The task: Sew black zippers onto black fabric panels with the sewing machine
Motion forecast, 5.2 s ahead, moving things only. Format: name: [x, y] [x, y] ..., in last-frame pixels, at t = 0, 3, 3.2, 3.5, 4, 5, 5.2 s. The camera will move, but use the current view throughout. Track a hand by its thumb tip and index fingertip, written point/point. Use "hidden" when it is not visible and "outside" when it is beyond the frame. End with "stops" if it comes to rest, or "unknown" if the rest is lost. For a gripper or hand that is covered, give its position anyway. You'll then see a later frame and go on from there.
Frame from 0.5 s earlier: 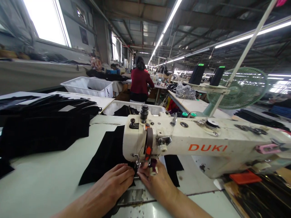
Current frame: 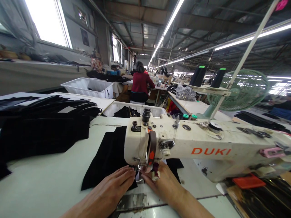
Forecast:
black zipper with gold teeth: hidden outside outside outside [170, 204] [138, 214] [143, 217]
black fabric panel with gold ring: hidden hidden hidden hidden outside [95, 209] [110, 207]
right hand: [143, 175]/[141, 176] outside outside outside outside [143, 205]/[133, 192] [145, 205]/[135, 195]

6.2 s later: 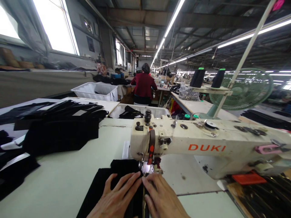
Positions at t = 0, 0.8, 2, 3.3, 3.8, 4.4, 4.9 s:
black zipper with gold teeth: [145, 200] [145, 192] outside [145, 190] [144, 187] [145, 192] [144, 196]
black fabric panel with gold ring: [115, 193] [116, 186] outside hidden hidden [114, 187] [113, 190]
left hand: [128, 213]/[144, 181] [129, 198]/[143, 173] outside unknown
right hand: [149, 195]/[142, 179] [146, 184]/[142, 170] outside [141, 201]/[138, 192] [154, 180]/[145, 168] [152, 168]/[148, 166] unknown

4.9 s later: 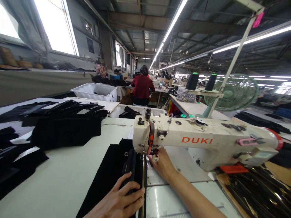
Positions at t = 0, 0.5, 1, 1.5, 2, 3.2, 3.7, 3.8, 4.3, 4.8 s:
black zipper with gold teeth: [144, 182] [144, 175] [143, 167] [143, 158] [143, 155] [132, 154] [150, 181] [149, 184] [149, 189] [149, 189]
black fabric panel with gold ring: [117, 177] [118, 168] [119, 160] [120, 152] [120, 148] [111, 175] [175, 177] [176, 181] [179, 186] [184, 198]
black fabric panel with strap: [66, 131] [66, 131] [66, 131] [66, 131] [66, 131] [66, 131] [73, 132] [94, 153] [107, 188] [107, 199]
left hand: [138, 203]/[149, 200] [140, 192]/[147, 191] [138, 195]/[150, 167] [138, 194]/[149, 163] [135, 193]/[144, 161] [128, 167]/[128, 166] [68, 146]/[81, 137] [70, 170]/[88, 157] [114, 171]/[125, 164] [126, 181]/[130, 180]

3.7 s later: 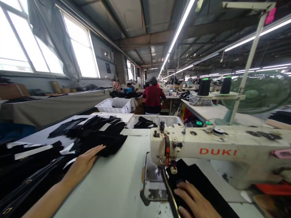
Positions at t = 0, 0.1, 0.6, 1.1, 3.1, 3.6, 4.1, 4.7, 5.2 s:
black zipper with gold teeth: [171, 195] [170, 198] [171, 204] [171, 203] [175, 217] hidden hidden [163, 190] [163, 190]
black fabric panel with gold ring: [198, 193] [200, 198] [204, 205] outside outside outside [199, 206] [187, 187] [187, 187]
black fabric panel with strap: [101, 144] [117, 163] [131, 198] [132, 210] outside outside [144, 204] [138, 185] [139, 182]
left hand: [98, 157]/[107, 148] [100, 178]/[113, 167] [135, 181]/[145, 176] [147, 193]/[151, 192] outside [162, 184]/[162, 180] [168, 215]/[170, 191] [155, 200]/[163, 182] [153, 197]/[164, 181]
right hand: [180, 203]/[175, 193] [178, 208]/[170, 194] [177, 212]/[166, 195] [170, 216]/[161, 206] outside unknown

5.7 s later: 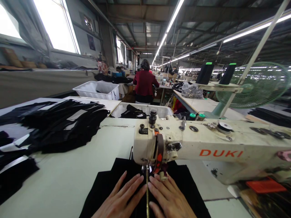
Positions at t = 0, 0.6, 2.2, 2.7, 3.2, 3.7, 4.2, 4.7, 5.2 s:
black zipper with gold teeth: [147, 195] [148, 194] outside outside outside outside outside outside outside
black fabric panel with gold ring: [176, 191] [176, 189] outside outside outside outside outside outside outside
black fabric panel with strap: [116, 190] [118, 187] hidden outside outside outside outside outside outside
left hand: [131, 200]/[148, 186] [141, 211]/[151, 179] unknown
right hand: [151, 199]/[147, 185] [151, 192]/[146, 178] outside outside outside outside outside outside outside

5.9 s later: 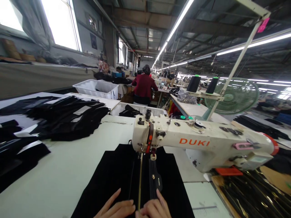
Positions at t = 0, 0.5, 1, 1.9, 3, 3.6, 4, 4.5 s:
black zipper with gold teeth: [140, 185] [140, 174] [141, 161] [139, 154] [139, 157] [139, 156] [140, 153] hidden
black fabric panel with gold ring: [165, 187] [163, 176] [161, 163] [161, 156] [162, 156] [163, 156] [162, 155] [162, 154]
black fabric panel with strap: [109, 183] [113, 172] [116, 161] [118, 150] [118, 151] [118, 151] [118, 147] [118, 147]
right hand: [143, 206]/[139, 217] [140, 190]/[138, 193] [140, 175]/[137, 175] [144, 164]/[139, 160] [143, 164]/[140, 162] [144, 165]/[140, 163] [145, 161]/[141, 160] [144, 162]/[143, 164]

